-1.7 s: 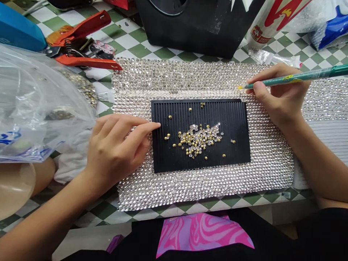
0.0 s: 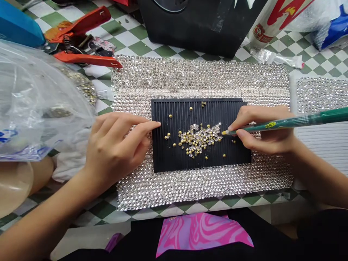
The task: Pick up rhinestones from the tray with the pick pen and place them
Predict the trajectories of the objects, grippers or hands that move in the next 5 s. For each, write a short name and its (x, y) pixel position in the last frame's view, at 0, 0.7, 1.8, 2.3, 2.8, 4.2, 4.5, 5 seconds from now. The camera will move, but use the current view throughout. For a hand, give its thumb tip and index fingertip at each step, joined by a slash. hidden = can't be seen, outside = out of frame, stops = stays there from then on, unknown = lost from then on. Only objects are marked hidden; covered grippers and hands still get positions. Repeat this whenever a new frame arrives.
green pick pen with yellow tip: (288, 123) (302, 107) (301, 73) (300, 74) (301, 75) (300, 76) (303, 77) (289, 130)
right hand: (234, 133)/(233, 139) (247, 116)/(243, 116) (258, 79)/(261, 81) (256, 81)/(259, 81) (258, 81)/(261, 82) (257, 83)/(260, 85) (262, 82)/(263, 82) (235, 136)/(233, 143)

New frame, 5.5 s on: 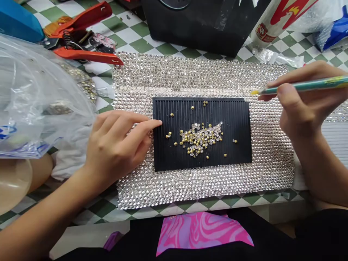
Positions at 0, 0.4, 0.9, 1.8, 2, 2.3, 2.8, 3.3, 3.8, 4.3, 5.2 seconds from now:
green pick pen with yellow tip: (315, 84) (289, 126) (287, 128) (290, 122) (288, 124) (286, 126) (302, 107) (307, 76) (306, 76) (298, 116) (289, 130)
right hand: (277, 89)/(272, 91) (235, 133)/(233, 137) (234, 134)/(232, 138) (238, 129)/(235, 131) (235, 131)/(233, 133) (234, 134)/(232, 136) (254, 109)/(250, 110) (266, 78)/(265, 82) (264, 80)/(263, 85) (243, 120)/(241, 119) (232, 135)/(231, 137)

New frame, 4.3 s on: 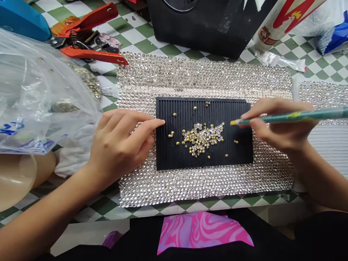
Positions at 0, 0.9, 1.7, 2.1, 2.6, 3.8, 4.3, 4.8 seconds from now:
green pick pen with yellow tip: (299, 117) (290, 131) (312, 91) (289, 133) (298, 122) (295, 123) (289, 127) (310, 82)
right hand: (245, 121)/(243, 120) (234, 136)/(233, 137) (265, 95)/(263, 96) (233, 134)/(231, 137) (242, 124)/(240, 123) (239, 123)/(238, 125) (234, 129)/(232, 132) (269, 84)/(266, 87)

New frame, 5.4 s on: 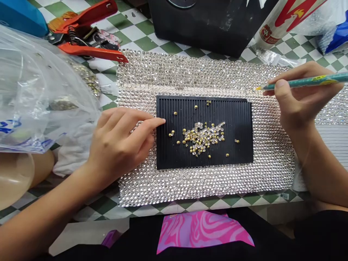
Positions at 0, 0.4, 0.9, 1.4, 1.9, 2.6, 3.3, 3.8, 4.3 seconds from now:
green pick pen with yellow tip: (313, 81) (294, 120) (293, 121) (322, 74) (312, 76) (295, 122) (319, 76) (313, 77) (294, 123)
right hand: (273, 84)/(270, 87) (240, 124)/(236, 125) (239, 123)/(237, 124) (288, 74)/(287, 79) (271, 79)/(273, 88) (237, 126)/(233, 124) (280, 77)/(279, 85) (272, 79)/(271, 87) (239, 122)/(237, 123)

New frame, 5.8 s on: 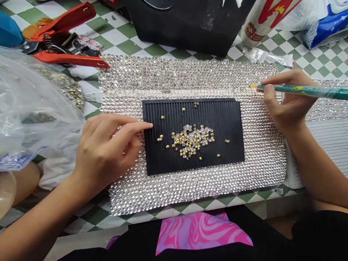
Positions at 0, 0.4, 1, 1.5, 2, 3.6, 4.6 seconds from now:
green pick pen with yellow tip: (307, 91) (307, 93) (270, 137) (311, 85) (306, 86) hidden (275, 144)
right hand: (264, 88)/(260, 85) (263, 89)/(258, 86) (224, 134)/(218, 136) (277, 82)/(274, 79) (265, 85)/(262, 84) unknown

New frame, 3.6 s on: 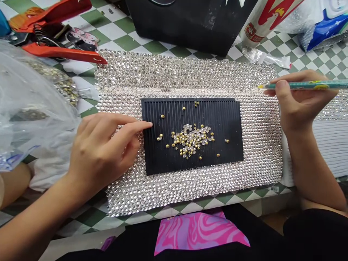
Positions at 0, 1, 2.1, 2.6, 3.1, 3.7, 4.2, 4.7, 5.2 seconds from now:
green pick pen with yellow tip: hidden (275, 144) (270, 141) (302, 114) (312, 86) (313, 95) (301, 149) (284, 221) (264, 138)

